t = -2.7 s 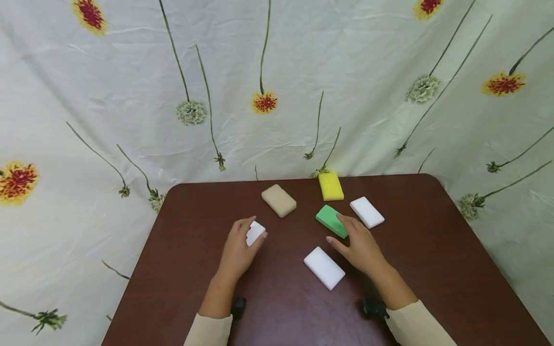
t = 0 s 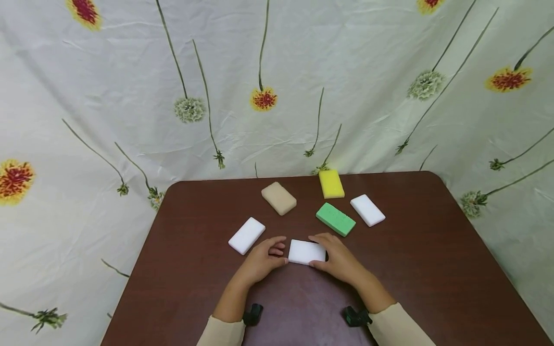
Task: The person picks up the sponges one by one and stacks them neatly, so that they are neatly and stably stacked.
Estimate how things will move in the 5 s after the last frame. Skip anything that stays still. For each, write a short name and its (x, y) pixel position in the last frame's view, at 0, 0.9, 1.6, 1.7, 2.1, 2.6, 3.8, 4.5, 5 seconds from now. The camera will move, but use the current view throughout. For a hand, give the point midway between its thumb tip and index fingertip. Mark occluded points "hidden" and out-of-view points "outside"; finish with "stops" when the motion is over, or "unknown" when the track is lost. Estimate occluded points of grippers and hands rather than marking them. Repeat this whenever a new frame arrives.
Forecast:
white sponge: (307, 253) (300, 246) stops
right hand: (299, 250) (294, 242) (301, 240) (302, 239) (303, 241) (302, 241) (329, 223) (337, 223) (338, 226)

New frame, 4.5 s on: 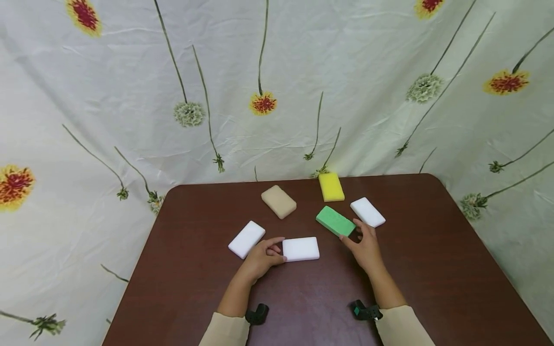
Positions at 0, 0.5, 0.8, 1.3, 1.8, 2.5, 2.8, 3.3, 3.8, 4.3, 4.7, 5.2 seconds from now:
green sponge: (336, 222) (336, 222) (336, 222) (335, 223) (333, 225) (328, 226) (325, 227) (315, 234) (308, 242) (303, 245) stops
right hand: (337, 226) (338, 229) (339, 230) (338, 230) (338, 230) (332, 231) (329, 232) (320, 237) (313, 243) (308, 245) stops

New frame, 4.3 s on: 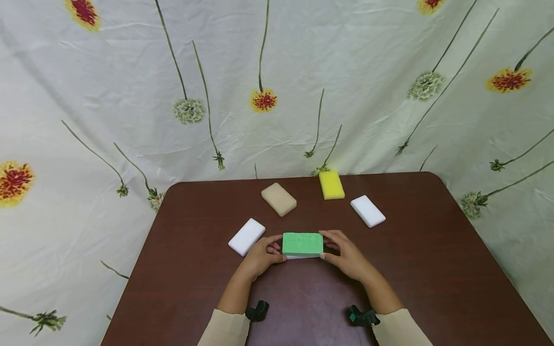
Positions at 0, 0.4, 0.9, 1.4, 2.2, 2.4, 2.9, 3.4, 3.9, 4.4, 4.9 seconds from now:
right hand: (308, 243) (308, 242) (307, 243) (307, 243) (307, 244) (307, 243) (307, 241) (314, 234) (327, 227) (341, 220) (356, 217)

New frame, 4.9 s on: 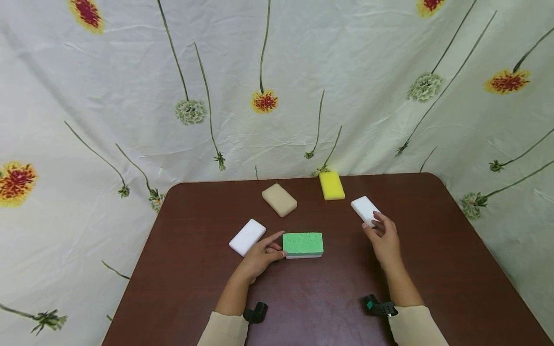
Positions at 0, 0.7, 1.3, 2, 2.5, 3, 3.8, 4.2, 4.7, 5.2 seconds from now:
white sponge: (368, 211) (368, 212) (368, 212) (367, 211) (366, 213) (366, 214) (359, 215) (351, 216) (340, 220) (331, 224)
right hand: (357, 217) (369, 218) (367, 221) (366, 221) (366, 223) (365, 223) (359, 223) (353, 223) (343, 226) (334, 230)

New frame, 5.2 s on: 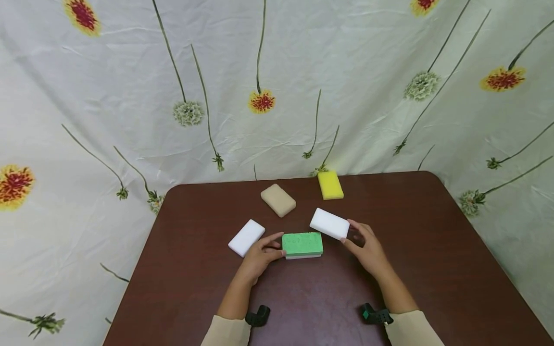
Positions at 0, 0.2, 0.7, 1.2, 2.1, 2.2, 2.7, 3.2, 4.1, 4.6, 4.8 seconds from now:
white sponge: (330, 224) (326, 226) (315, 234) (307, 239) stops
right hand: (332, 229) (328, 231) (319, 235) (310, 238) (307, 238) (307, 238) (307, 239) (307, 235) (323, 213) (328, 209) (328, 208)

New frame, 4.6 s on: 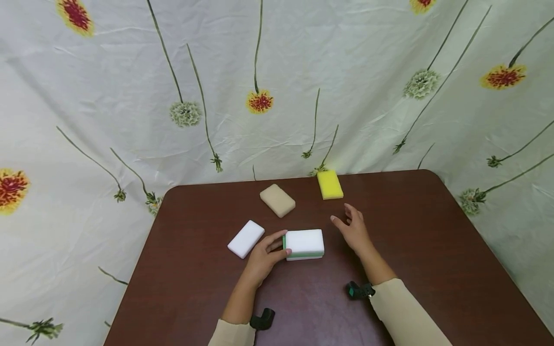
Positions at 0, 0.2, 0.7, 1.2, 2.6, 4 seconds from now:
right hand: (327, 209) (328, 208) (328, 202) (326, 197) (324, 194) (331, 198)

